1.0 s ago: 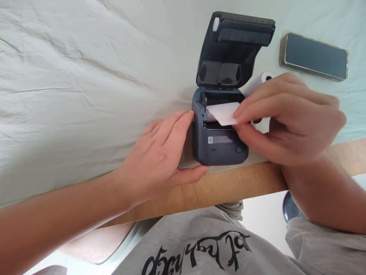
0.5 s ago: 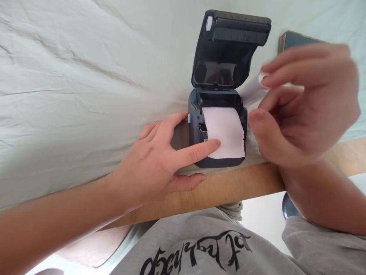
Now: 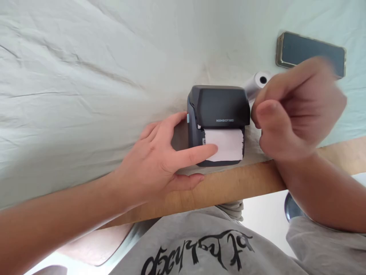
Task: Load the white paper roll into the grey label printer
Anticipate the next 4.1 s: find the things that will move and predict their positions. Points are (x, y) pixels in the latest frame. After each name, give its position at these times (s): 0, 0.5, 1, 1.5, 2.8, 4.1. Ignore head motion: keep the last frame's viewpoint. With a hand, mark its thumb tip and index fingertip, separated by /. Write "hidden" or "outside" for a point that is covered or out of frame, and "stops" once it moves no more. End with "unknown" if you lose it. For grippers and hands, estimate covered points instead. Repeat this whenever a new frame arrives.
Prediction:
left hand: (197, 167)/(210, 146) (199, 171)/(211, 128) (197, 166)/(210, 129) (193, 157)/(190, 134) (110, 108)/(96, 104) (124, 139)/(78, 126)
right hand: (245, 104)/(265, 124) (221, 118)/(271, 124) (220, 116)/(266, 128) (219, 116)/(268, 126) (234, 114)/(265, 132) (229, 112)/(265, 128)

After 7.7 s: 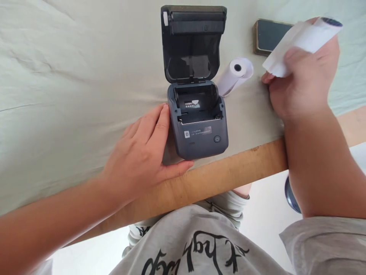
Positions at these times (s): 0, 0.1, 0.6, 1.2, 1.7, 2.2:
white paper roll with wide black core: (306, 44) (303, 47) (270, 58) (270, 55) (270, 55) hidden
right hand: (277, 55)/(296, 37) (267, 59)/(292, 42) (238, 85)/(267, 37) (220, 101)/(216, 58) (218, 106)/(218, 66) (210, 84)/(222, 71)

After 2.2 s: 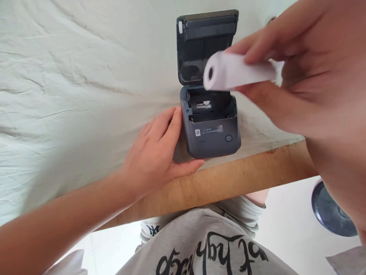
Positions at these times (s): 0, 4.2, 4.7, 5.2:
white paper roll with narrow core: (240, 71) (212, 114) (213, 117) (219, 133)
left hand: (198, 159)/(190, 105) (198, 156)/(209, 124) (196, 157)/(210, 131) (195, 157)/(210, 137)

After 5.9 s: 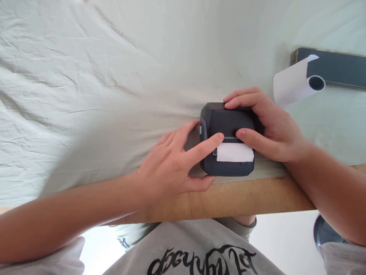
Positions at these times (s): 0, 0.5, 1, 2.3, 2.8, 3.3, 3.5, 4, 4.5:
grey label printer: (228, 139) (228, 139) (228, 138) (235, 135) (227, 136) stops
left hand: (206, 166)/(219, 137) (205, 167)/(218, 135) (206, 169)/(219, 132) (214, 166)/(224, 127) (210, 173)/(222, 128) (215, 179)/(215, 122) (213, 174)/(209, 119) (217, 177)/(208, 123) (211, 170)/(211, 122)
right hand: (233, 134)/(222, 111) (233, 131)/(220, 112) (240, 130)/(224, 109) (244, 125)/(232, 103) (242, 129)/(227, 105) (241, 126)/(228, 109) (239, 131)/(228, 107) (241, 137)/(234, 101) (243, 137)/(234, 100)

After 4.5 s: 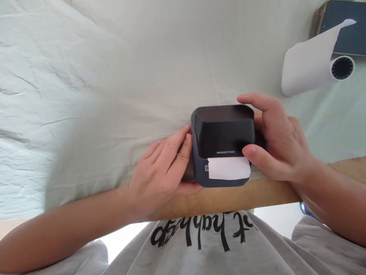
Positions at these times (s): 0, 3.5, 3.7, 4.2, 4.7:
white paper roll with wide black core: (316, 66) hidden (292, 84) (275, 103) (276, 101)
left hand: (205, 176)/(202, 131) (209, 179)/(193, 134) (208, 180)/(192, 135) (207, 176)/(196, 130) (208, 178)/(195, 131)

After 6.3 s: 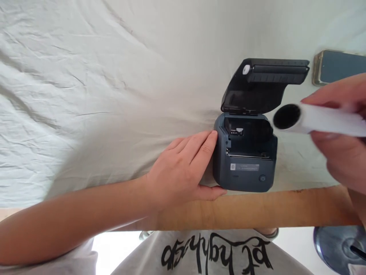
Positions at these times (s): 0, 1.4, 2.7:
white paper roll with wide black core: (319, 120) (249, 172) (256, 173)
left hand: (225, 182)/(221, 135) (210, 176)/(238, 167) (228, 179)/(231, 129)

